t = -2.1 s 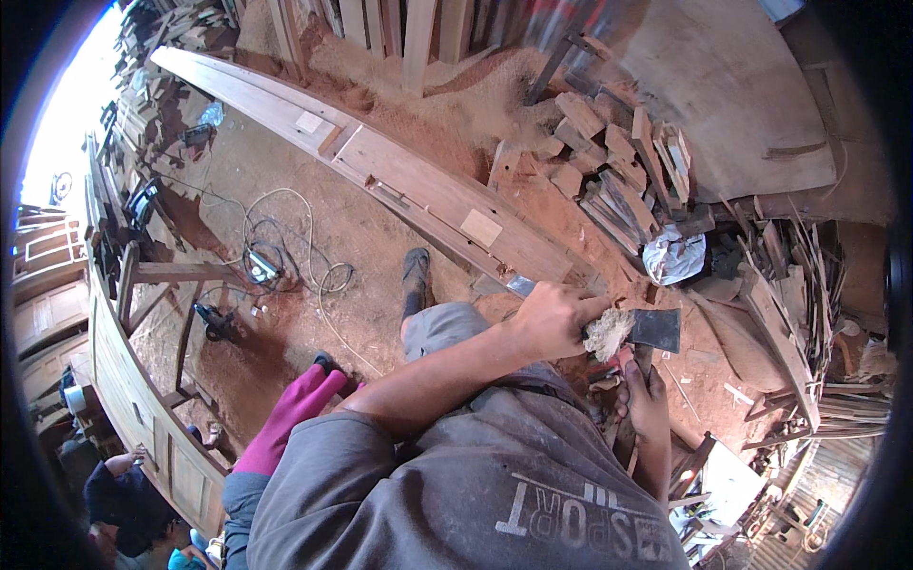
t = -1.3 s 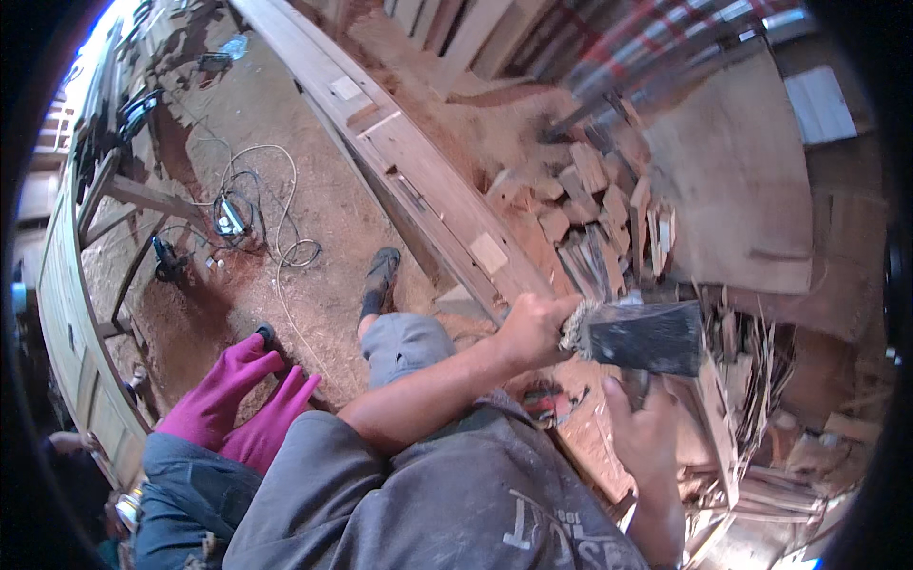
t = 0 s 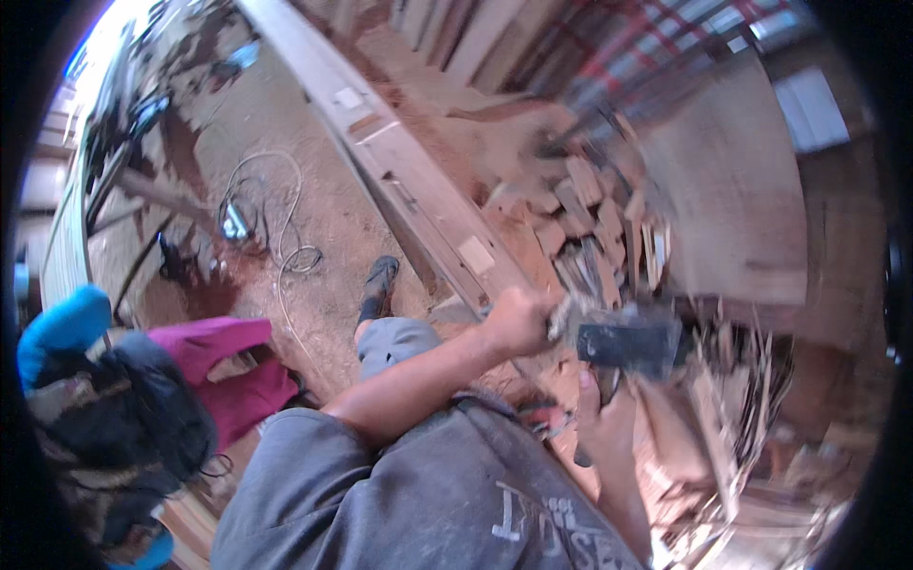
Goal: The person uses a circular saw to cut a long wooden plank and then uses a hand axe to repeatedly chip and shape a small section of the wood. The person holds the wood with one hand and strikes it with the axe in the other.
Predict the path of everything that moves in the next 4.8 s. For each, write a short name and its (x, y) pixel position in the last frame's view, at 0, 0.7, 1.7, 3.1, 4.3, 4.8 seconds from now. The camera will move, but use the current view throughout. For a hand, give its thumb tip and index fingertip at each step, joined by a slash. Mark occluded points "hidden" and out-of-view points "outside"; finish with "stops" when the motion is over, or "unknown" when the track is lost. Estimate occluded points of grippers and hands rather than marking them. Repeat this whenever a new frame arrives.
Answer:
hand axe with dark steel head: (625, 352) (554, 390) (544, 400) (714, 220) (588, 359) (619, 330)
chisel with frayed wooden handle: (559, 315) (485, 252) (465, 262) (509, 282) (454, 248) (489, 251)
left hand: (561, 328)/(557, 311) (518, 250)/(509, 245) (489, 236)/(487, 261) (541, 285)/(534, 286) (493, 227)/(470, 248) (528, 251)/(510, 269)
right hand: (588, 379)/(598, 374) (534, 422)/(537, 413) (527, 429)/(533, 429) (712, 340)/(702, 297) (564, 393)/(556, 397) (593, 379)/(584, 380)

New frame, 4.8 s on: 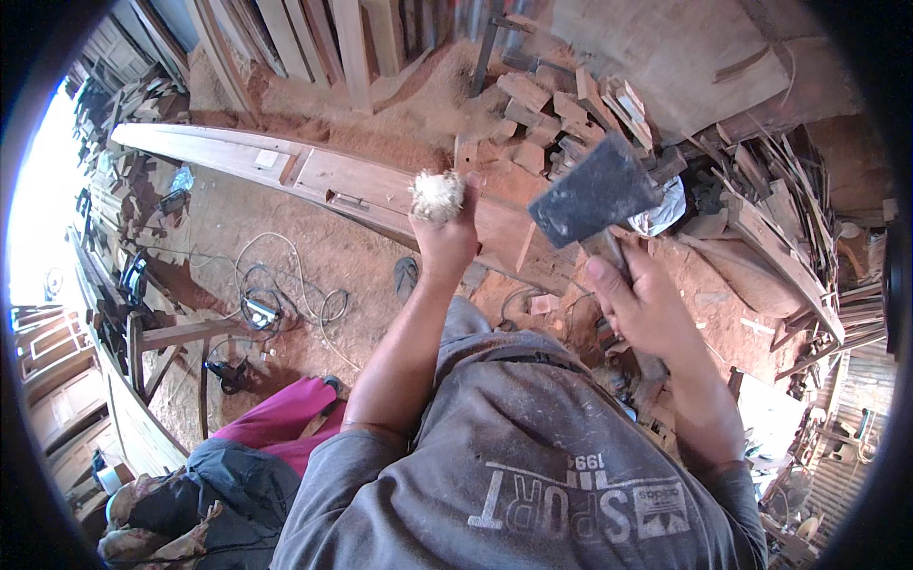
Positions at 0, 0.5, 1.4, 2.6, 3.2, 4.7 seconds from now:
hand axe with dark steel head: (595, 199) (442, 141) (589, 213) (573, 245) (580, 164) (574, 160)
chisel with frayed wooden handle: (439, 201) (460, 208) (410, 223) (437, 197) (422, 202) (421, 206)
left hand: (474, 180)/(469, 206) (493, 196)/(490, 196) (384, 177)/(391, 200) (476, 181)/(469, 203) (459, 180)/(453, 204) (461, 184)/(452, 209)
right hand: (593, 261)/(595, 268) (502, 198)/(522, 162) (580, 254)/(581, 282) (567, 289)/(572, 306) (573, 238)/(578, 233) (574, 236)/(582, 232)

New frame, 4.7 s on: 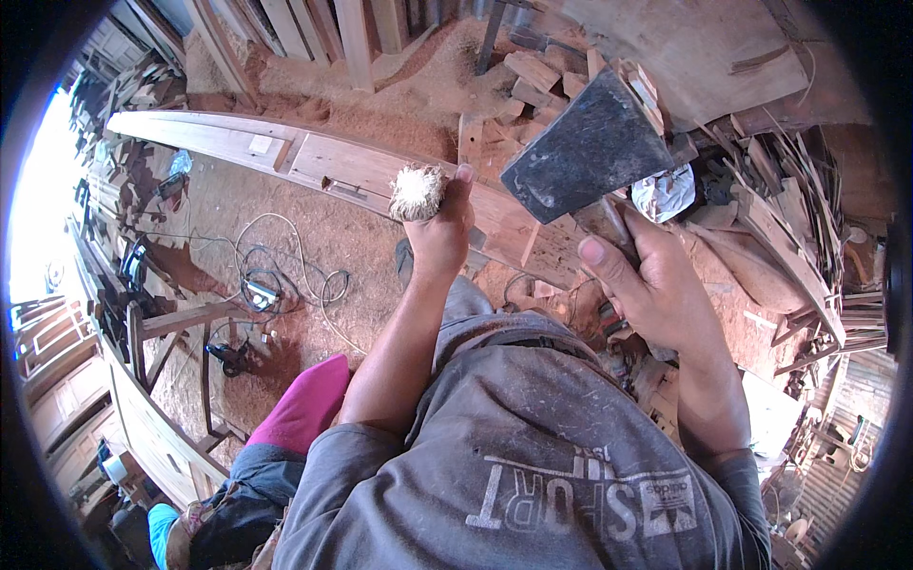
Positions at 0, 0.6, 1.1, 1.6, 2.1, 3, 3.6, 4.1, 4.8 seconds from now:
hand axe with dark steel head: (589, 157) (584, 162) (580, 161) (423, 84) (544, 14) outside (617, 188) (600, 212) (603, 192)
chisel with frayed wooden handle: (421, 197) (421, 199) (428, 192) (434, 188) (465, 193) (467, 195) (416, 195) (431, 202) (462, 186)
left hand: (464, 173)/(454, 201) (463, 174)/(454, 205) (467, 169)/(465, 193) (473, 172)/(472, 183) (504, 187)/(496, 191) (503, 189)/(499, 193) (451, 168)/(439, 189) (465, 196)/(456, 188) (507, 176)/(486, 198)
right hand: (586, 246)/(594, 234) (581, 249)/(591, 236) (579, 246)/(590, 235) (460, 186)/(502, 144) (495, 170)/(530, 119) (572, 143)/(583, 88) (605, 245)/(603, 252) (594, 266)/(593, 281) (599, 256)/(603, 271)

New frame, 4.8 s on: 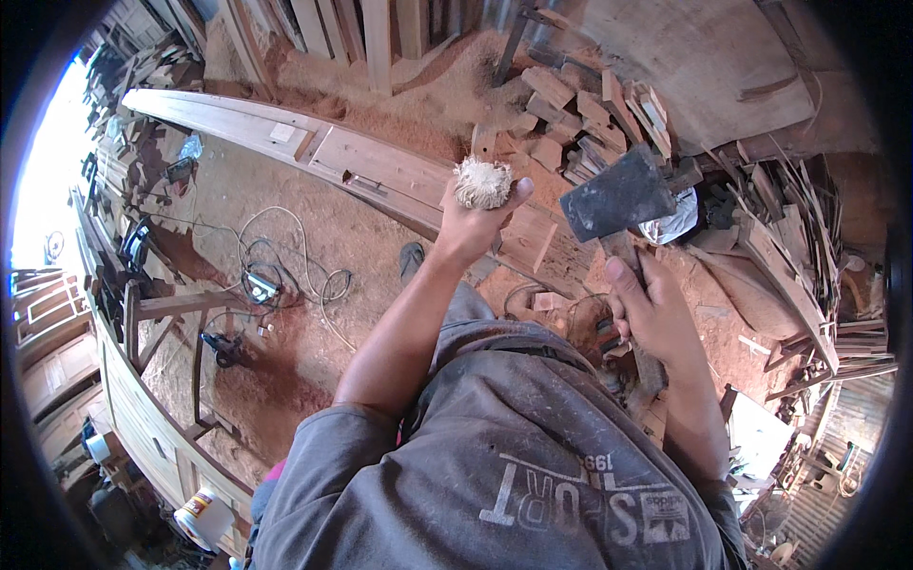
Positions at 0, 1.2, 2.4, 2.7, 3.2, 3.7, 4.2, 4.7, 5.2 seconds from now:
hand axe with dark steel head: (616, 204) (571, 297) (473, 392) (463, 407) (456, 422) (411, 426) (433, 366) (466, 383) (470, 354)
chisel with frayed wooden handle: (482, 190) (531, 327) (465, 293) (458, 292) (460, 294) (460, 291) (459, 261) (418, 189) (378, 79)
left hand: (526, 183)/(504, 203) (545, 355)/(561, 316) (442, 348)/(450, 351) (442, 344)/(448, 343) (445, 342)/(448, 338) (442, 335)/(446, 332) (438, 297)/(440, 290) (443, 261)/(473, 261) (380, 104)/(410, 75)
right hand: (611, 263)/(612, 279) (563, 338)/(563, 334) (452, 371)/(448, 364) (446, 386)/(441, 378) (445, 397)/(440, 390) (407, 373)/(415, 371) (417, 350)/(408, 351) (446, 372)/(425, 379) (445, 352)/(433, 364)

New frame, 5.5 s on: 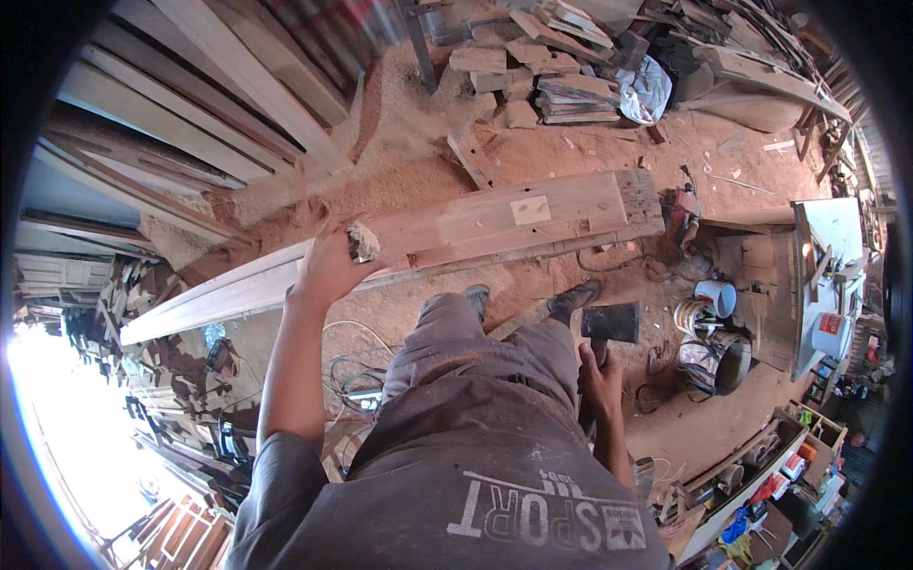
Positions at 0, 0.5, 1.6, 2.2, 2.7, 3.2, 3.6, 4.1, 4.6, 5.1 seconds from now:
hand axe with dark steel head: (609, 326) (572, 283) (531, 264) (384, 235) (363, 198) (638, 146) (661, 172) (702, 224) (715, 238) (704, 290)
chisel with frayed wooden handle: (357, 244) (376, 203) (401, 217) (390, 256) (384, 233) (398, 199) (352, 251) (394, 246) (523, 154) (719, 157)
long wooden plank: (414, 237) (390, 240) (390, 240) (390, 240) (390, 240) (390, 240) (434, 222) (497, 212) (722, 256) (722, 256)
left hand: (388, 257)/(361, 222) (411, 215)/(411, 168) (453, 222)/(432, 224) (433, 237)/(425, 212) (420, 206)/(415, 206) (440, 204)/(425, 201) (366, 283)/(362, 210) (402, 275)/(403, 207) (555, 182)/(537, 142) (733, 178)/(733, 157)
right hand: (584, 346)/(585, 357) (554, 322)/(559, 327) (520, 313)/(536, 294) (412, 273)/(455, 228) (408, 248)/(444, 221) (609, 179)/(624, 181) (629, 198)/(631, 191) (675, 236)/(671, 233) (688, 248)/(679, 248) (678, 302)/(671, 298)

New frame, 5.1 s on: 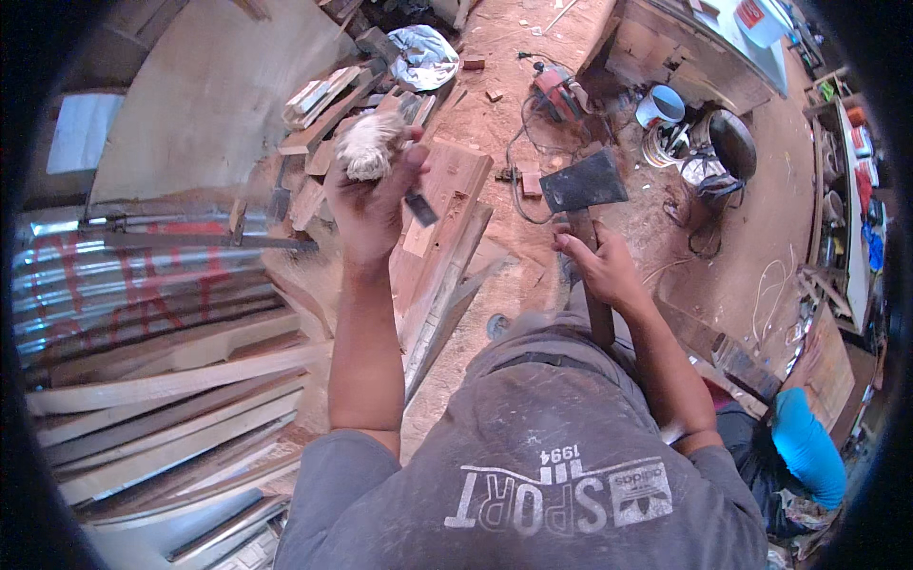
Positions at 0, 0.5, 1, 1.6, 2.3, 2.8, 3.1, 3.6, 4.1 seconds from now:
hand axe with dark steel head: (582, 191) (591, 192) (531, 161) outside (519, 93) (387, 200) (478, 79) (227, 160) (419, 102)
chisel with frayed wooden handle: (382, 162) (387, 185) (411, 188) (406, 166) (385, 187) (420, 225) (365, 194) (360, 208) (355, 223)
left hand: (414, 148)/(398, 127) (410, 158)/(396, 170) (457, 166)/(443, 184) (453, 158)/(445, 154) (423, 160)/(412, 178) (439, 182)/(440, 159) (392, 167)/(382, 180) (441, 221)/(426, 209) (382, 195)/(371, 214)
right hand: (565, 238)/(565, 232) (573, 248)/(572, 237) (540, 224)/(559, 199) (365, 146)/(425, 80) (533, 188)/(544, 189) (441, 230)/(482, 197) (489, 179)/(513, 178) (365, 291)/(417, 226) (434, 208)/(459, 191)

